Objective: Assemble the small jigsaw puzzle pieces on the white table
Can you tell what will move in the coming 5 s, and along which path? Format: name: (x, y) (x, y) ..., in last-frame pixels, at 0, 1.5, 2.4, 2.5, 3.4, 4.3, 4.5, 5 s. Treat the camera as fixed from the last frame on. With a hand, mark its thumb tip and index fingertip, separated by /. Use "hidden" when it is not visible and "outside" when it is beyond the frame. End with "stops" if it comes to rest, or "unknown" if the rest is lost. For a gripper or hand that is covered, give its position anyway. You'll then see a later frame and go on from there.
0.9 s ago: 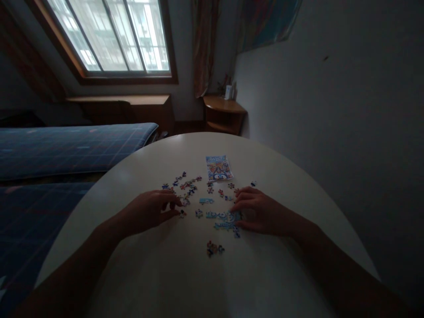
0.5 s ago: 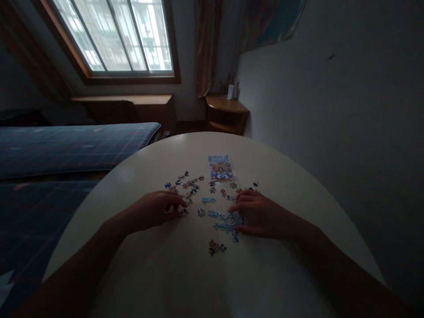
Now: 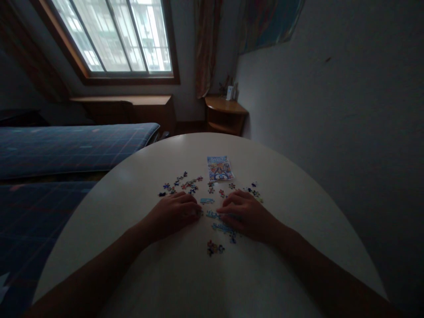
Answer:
left hand: (197, 216)/(201, 212) (208, 230)/(217, 227) (215, 258)/(216, 255) (215, 256)/(219, 250) (203, 223)/(213, 208) (188, 199)/(193, 190) (189, 198)/(192, 187) (186, 193)/(188, 186)
right hand: (222, 218)/(217, 214) (235, 227)/(229, 217) (238, 222)/(233, 212) (240, 206)/(235, 202) (248, 196)/(243, 194) (243, 192)/(235, 185) (251, 186)/(244, 181) (250, 188)/(242, 184)

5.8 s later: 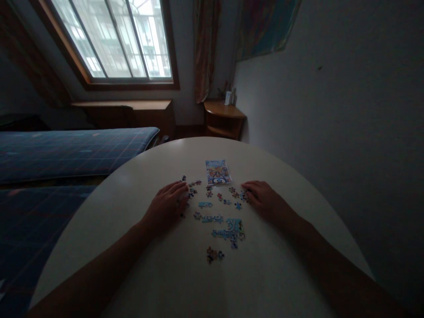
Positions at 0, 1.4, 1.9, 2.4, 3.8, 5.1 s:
small dark multicolored puzzle piece: hidden (176, 182) (177, 182) (182, 183) (216, 211) (257, 186)
left hand: (187, 197)/(190, 188) (173, 183)/(173, 184) (175, 182)/(176, 183) (182, 188)/(183, 185) (210, 211)/(214, 210) (204, 213)/(212, 207)
right hand: (246, 192)/(239, 187) (246, 193)/(240, 188) (245, 193)/(239, 188) (245, 194)/(239, 188) (219, 213)/(215, 208) (260, 187)/(257, 185)

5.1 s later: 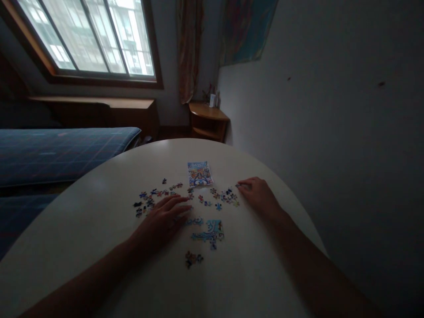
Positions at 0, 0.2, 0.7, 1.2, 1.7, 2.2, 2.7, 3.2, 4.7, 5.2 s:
left hand: (184, 216)/(193, 209) (186, 225)/(200, 217) (192, 261)/(213, 234) (192, 265)/(214, 235) (191, 268)/(213, 244) (193, 256)/(210, 234) stops
right hand: (239, 186)/(238, 184) (240, 187)/(238, 184) (237, 193)/(232, 189) (236, 198)/(232, 196) (237, 197)/(236, 197) (238, 198)/(232, 196) (233, 188)/(227, 187) (230, 188)/(229, 187) (230, 205)/(231, 200) (230, 208)/(228, 203)

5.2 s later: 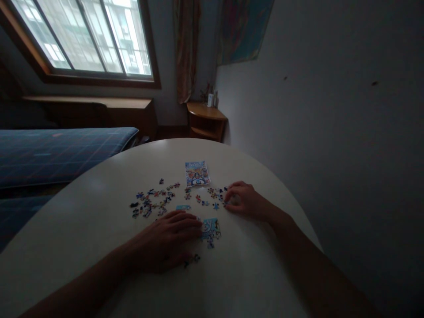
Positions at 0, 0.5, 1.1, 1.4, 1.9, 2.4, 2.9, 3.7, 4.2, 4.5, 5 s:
small blue patterned puzzle piece: (225, 202) (201, 215) (197, 215) (197, 215) (196, 215) (195, 216) (197, 215) (196, 216) (195, 217) stops
left hand: (190, 256)/(206, 234) (197, 221)/(200, 210) (196, 222)/(195, 214) (196, 223)/(195, 215) (197, 222)/(194, 215) (195, 223)/(191, 219) (195, 221)/(193, 219) (194, 220)/(192, 215) (197, 224)/(190, 218) (197, 226)/(187, 221) (197, 224)/(193, 218)
right hand: (227, 207)/(225, 202) (204, 221)/(204, 213) (197, 223)/(199, 214) (196, 222)/(199, 215) (196, 222)/(200, 215) (200, 220)/(194, 211) (203, 217)/(198, 205) (202, 218)/(200, 206) (200, 215)/(194, 214) (199, 221)/(191, 214) (201, 215)/(195, 211)

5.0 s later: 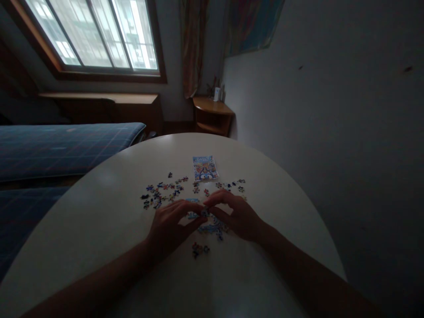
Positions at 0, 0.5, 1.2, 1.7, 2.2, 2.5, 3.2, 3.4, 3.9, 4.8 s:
small blue patterned puzzle piece: (205, 213) (206, 211) (235, 192) (235, 197) hidden hidden hidden hidden hidden hidden
small yellow-green puzzle piece: hidden hidden hidden hidden hidden hidden hidden (170, 197) (172, 201) (200, 215)
left hand: (207, 217)/(203, 211) (201, 213)/(198, 210) (177, 195)/(181, 190) (172, 191)/(176, 187) (164, 195)/(166, 194) (165, 197)/(169, 194) (170, 199)/(170, 197) (170, 199)/(169, 197) (174, 196)/(173, 196) (196, 211)/(191, 187)
right hand: (210, 209)/(204, 204) (213, 206)/(209, 205) (240, 193)/(236, 194) (239, 198)/(236, 198) (238, 195)/(235, 195) (236, 192)/(233, 193) (232, 192)/(230, 192) (233, 192)/(230, 192) (223, 197)/(219, 195) (198, 222)/(199, 213)

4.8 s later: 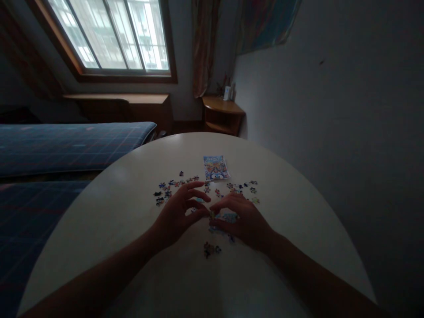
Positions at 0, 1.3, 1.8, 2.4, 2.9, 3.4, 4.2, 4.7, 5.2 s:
left hand: (209, 211)/(204, 186) (207, 210)/(208, 200) (210, 218)/(212, 216) (209, 214)/(211, 214) (208, 213)/(211, 212) (208, 213)/(210, 211) (209, 214)/(211, 211) (213, 222)/(215, 222) (220, 238)/(220, 240)
right hand: (210, 222)/(211, 212) (208, 228)/(217, 214) (209, 226)/(219, 214) (211, 224)/(218, 211) (213, 219)/(217, 211) (214, 218)/(215, 208) (214, 218)/(216, 209) (226, 219)/(222, 214) (237, 228)/(231, 223)

